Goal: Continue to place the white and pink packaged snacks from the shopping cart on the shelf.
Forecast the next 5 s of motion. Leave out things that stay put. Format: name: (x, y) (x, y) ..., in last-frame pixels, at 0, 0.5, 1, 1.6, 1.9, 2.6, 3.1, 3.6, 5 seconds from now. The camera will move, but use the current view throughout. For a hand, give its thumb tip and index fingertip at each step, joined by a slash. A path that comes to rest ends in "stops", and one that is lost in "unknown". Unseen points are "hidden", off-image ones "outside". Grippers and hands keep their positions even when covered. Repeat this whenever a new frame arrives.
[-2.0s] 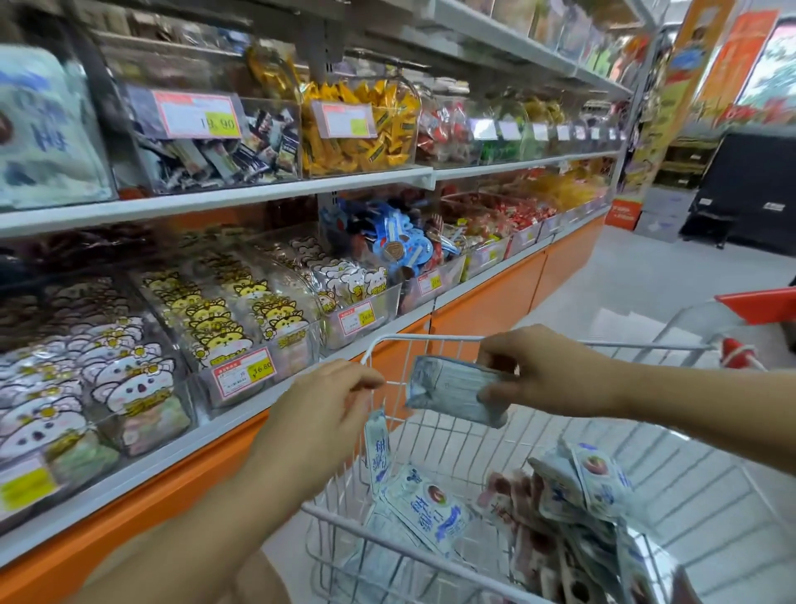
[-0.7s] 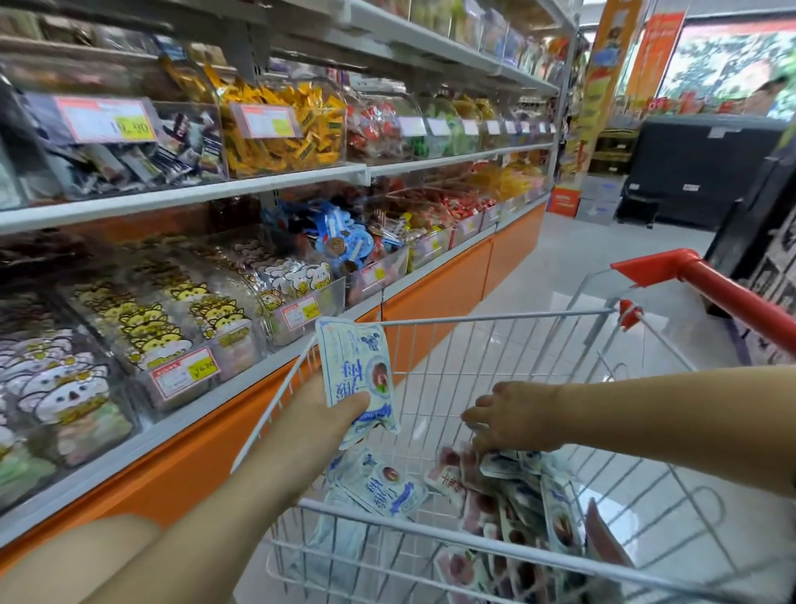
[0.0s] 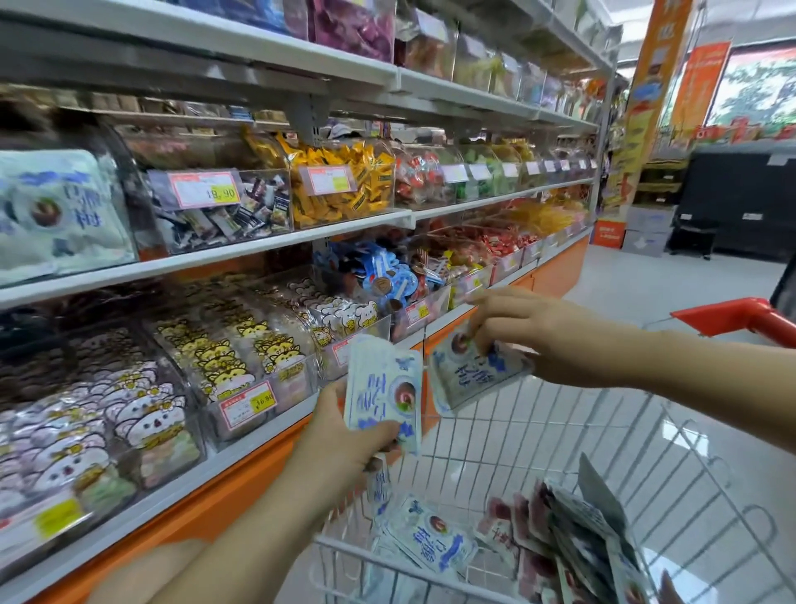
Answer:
white and blue plum snack packet: (383, 391) (354, 391) (370, 430) (388, 424) (371, 454) (295, 367) (251, 379) (203, 402) (187, 416)
white and blue plum snack packet: (475, 370) (450, 387) (436, 423) (419, 450) (418, 457) (336, 395) (288, 408) (256, 411) (198, 424)
white and blue plum snack packet: (379, 487) (379, 487) (379, 487) (379, 487) (379, 487) (379, 487) (387, 496) (385, 356) (258, 423)
left hand: (393, 431)/(370, 394) (325, 383)/(331, 370) (376, 393)/(369, 386) (419, 388)/(401, 405) (424, 363)/(414, 393) (349, 397)/(332, 370) (294, 406)/(283, 387) (259, 412)/(244, 401) (265, 407)/(223, 400)
right hand: (497, 368)/(478, 353) (475, 375)/(445, 359) (448, 417)/(415, 350) (430, 455)/(445, 407) (419, 440)/(425, 408) (393, 386)/(394, 380) (394, 488)/(382, 469) (387, 341)/(414, 346) (414, 569)/(410, 483)

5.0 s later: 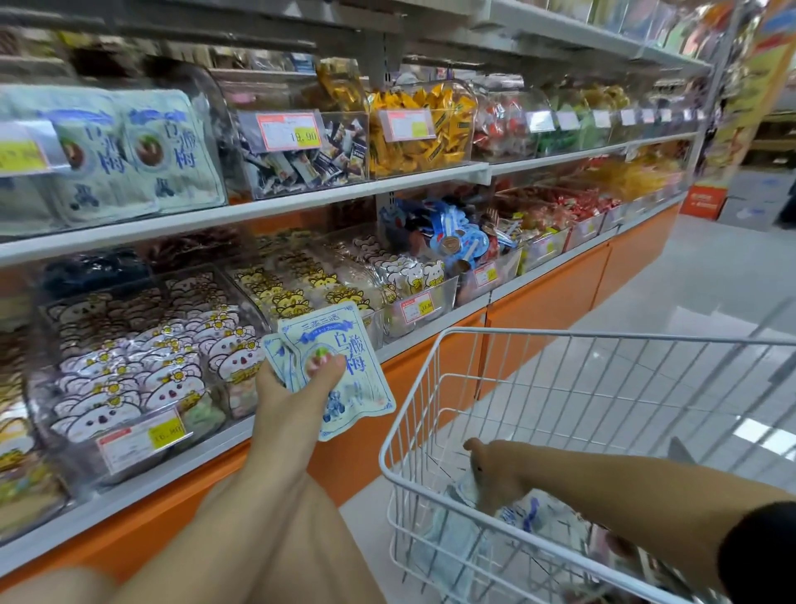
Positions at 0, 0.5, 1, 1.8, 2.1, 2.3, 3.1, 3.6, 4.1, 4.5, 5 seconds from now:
white and blue plum snack packet: (275, 355) (202, 344) outside outside outside outside outside outside outside outside outside
white and blue plum snack packet: (291, 361) (225, 356) (25, 382) outside outside outside outside outside outside outside outside
white and blue plum snack packet: (340, 369) (268, 372) (44, 395) outside outside outside outside outside outside outside outside
white and blue plum snack packet: (504, 504) (425, 332) (137, 273) (56, 195) (75, 5) outside outside (77, 4) (118, 28) (93, 9) (109, 31)
left hand: (347, 353)/(304, 344) (294, 358)/(243, 338) (108, 360)/(18, 344) (51, 210)/outside outside outside outside outside outside unknown
right hand: (476, 525)/(472, 444) (378, 328)/(411, 270) (190, 214)/(206, 268) (76, 227)/(91, 146) (119, 47)/outside (125, 36)/outside (102, 37)/outside (120, 36)/outside (156, 54)/(160, 14) (135, 49)/outside (140, 59)/(146, 16)

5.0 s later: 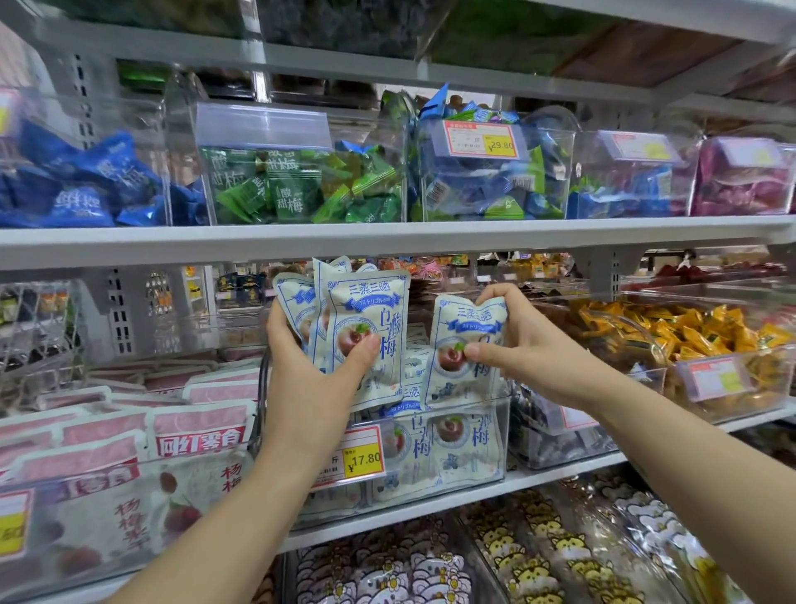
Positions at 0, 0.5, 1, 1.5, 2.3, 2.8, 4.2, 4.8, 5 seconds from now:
white and blue plum snack packet: (295, 304) (291, 304) (303, 304) (301, 306) (297, 310) (298, 306) (348, 354) (343, 358) (334, 355)
white and blue plum snack packet: (321, 306) (320, 307) (331, 309) (329, 310) (325, 312) (325, 309) (373, 351) (371, 347) (359, 357)
white and blue plum snack packet: (367, 336) (366, 338) (374, 340) (372, 339) (370, 339) (368, 337) (417, 324) (397, 332) (386, 344)
white and blue plum snack packet: (465, 351) (456, 387) (464, 396) (466, 403) (475, 432) stops
right hand: (467, 353)/(474, 313) (453, 383)/(443, 339) (464, 398)/(475, 372) (452, 378)/(458, 369) (476, 386)/(484, 384) (456, 383)/(463, 374) (397, 345)/(429, 313) (368, 347)/(416, 295) (361, 352)/(418, 293)

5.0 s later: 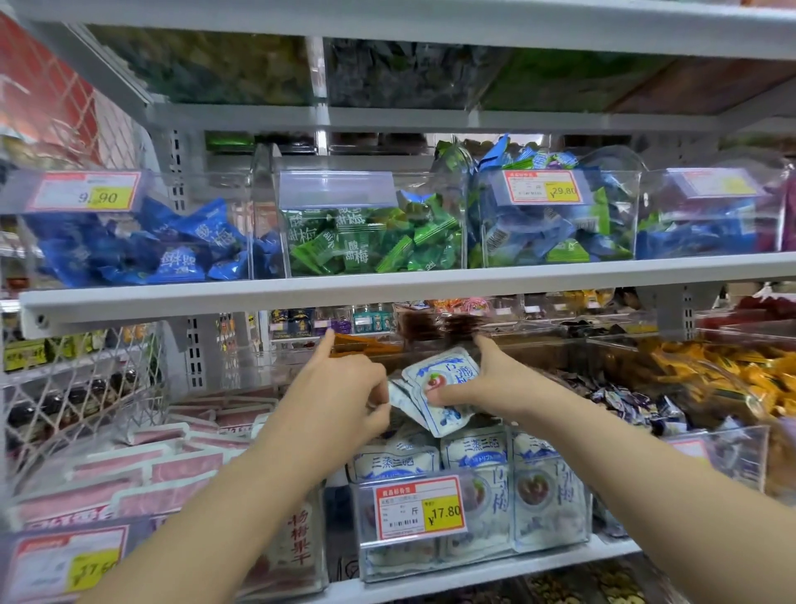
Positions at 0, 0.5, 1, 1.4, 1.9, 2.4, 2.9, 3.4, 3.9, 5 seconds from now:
white and blue plum snack packet: (396, 401) (385, 423) (386, 418) (381, 397) (379, 367) (383, 341) (385, 343) (378, 345) (376, 360) (374, 361)
white and blue plum snack packet: (417, 401) (411, 409) (432, 409) (422, 399) (430, 408) stops
white and blue plum snack packet: (444, 387) (442, 391) (469, 375) (460, 380) (443, 358) (421, 349) (422, 341) (408, 345) (398, 334) (418, 353)
left hand: (394, 396)/(390, 404) (409, 429)/(395, 379) (407, 443)/(382, 373) (404, 428)/(382, 350) (385, 380)/(367, 328) (364, 348)/(382, 303) (362, 343)/(374, 301) (356, 359)/(368, 319) (367, 353)/(368, 324) (368, 350)/(374, 337)
right hand: (420, 397)/(474, 334) (418, 394)/(454, 349) (442, 383)/(477, 352) (448, 376)/(473, 367) (460, 371)/(461, 366) (433, 348)/(437, 338) (440, 343)/(445, 343) (424, 353)/(431, 347) (393, 353)/(399, 339) (428, 374)/(427, 370)

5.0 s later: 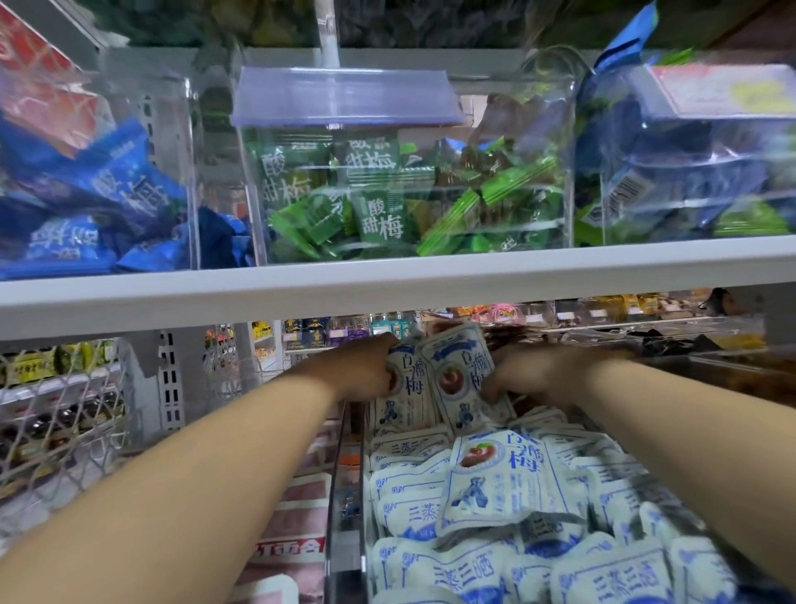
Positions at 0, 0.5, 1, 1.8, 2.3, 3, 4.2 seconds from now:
white and blue plum snack packet: (402, 389) (402, 390) (414, 420) hidden hidden hidden hidden
white and blue plum snack packet: (502, 481) (502, 481) (502, 481) (498, 484) (519, 391) (508, 403) hidden
white and blue plum snack packet: (460, 377) (458, 380) (453, 397) (456, 380) (462, 393) (475, 401) hidden
left hand: (394, 374)/(401, 355) (382, 376)/(397, 330) (383, 410)/(379, 410) (453, 443)/(470, 411) (473, 434)/(477, 396) (473, 430)/(479, 406) unknown
right hand: (476, 407)/(472, 399) (482, 391)/(472, 373) (491, 417)/(476, 396) (492, 517)/(447, 419) (514, 381)/(511, 365) (516, 433)/(496, 385) unknown

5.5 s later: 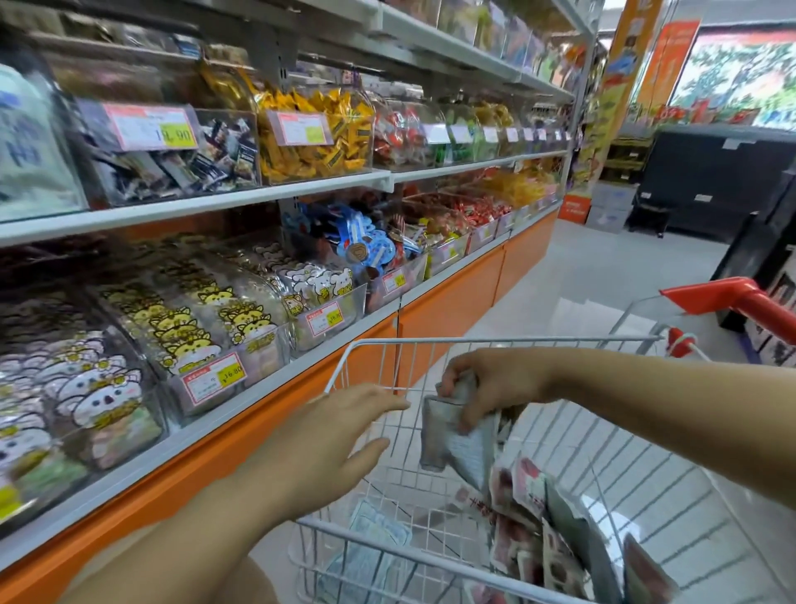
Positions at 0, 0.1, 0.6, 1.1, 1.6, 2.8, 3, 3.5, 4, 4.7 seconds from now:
bunch of white and blue snack packets: (463, 436) (432, 421) (356, 340) (352, 339) (233, 343) outside outside outside outside outside
left hand: (395, 439)/(418, 395) (403, 474)/(418, 377) (361, 380)/(355, 341) (365, 364)/(354, 336) (194, 342)/(231, 349) outside outside outside outside outside
right hand: (464, 437)/(450, 403) (434, 420)/(428, 391) (367, 327)/(352, 313) (357, 337)/(353, 306) (299, 357)/(288, 321) outside/(57, 309) outside/(104, 205) outside/(0, 298) outside outside

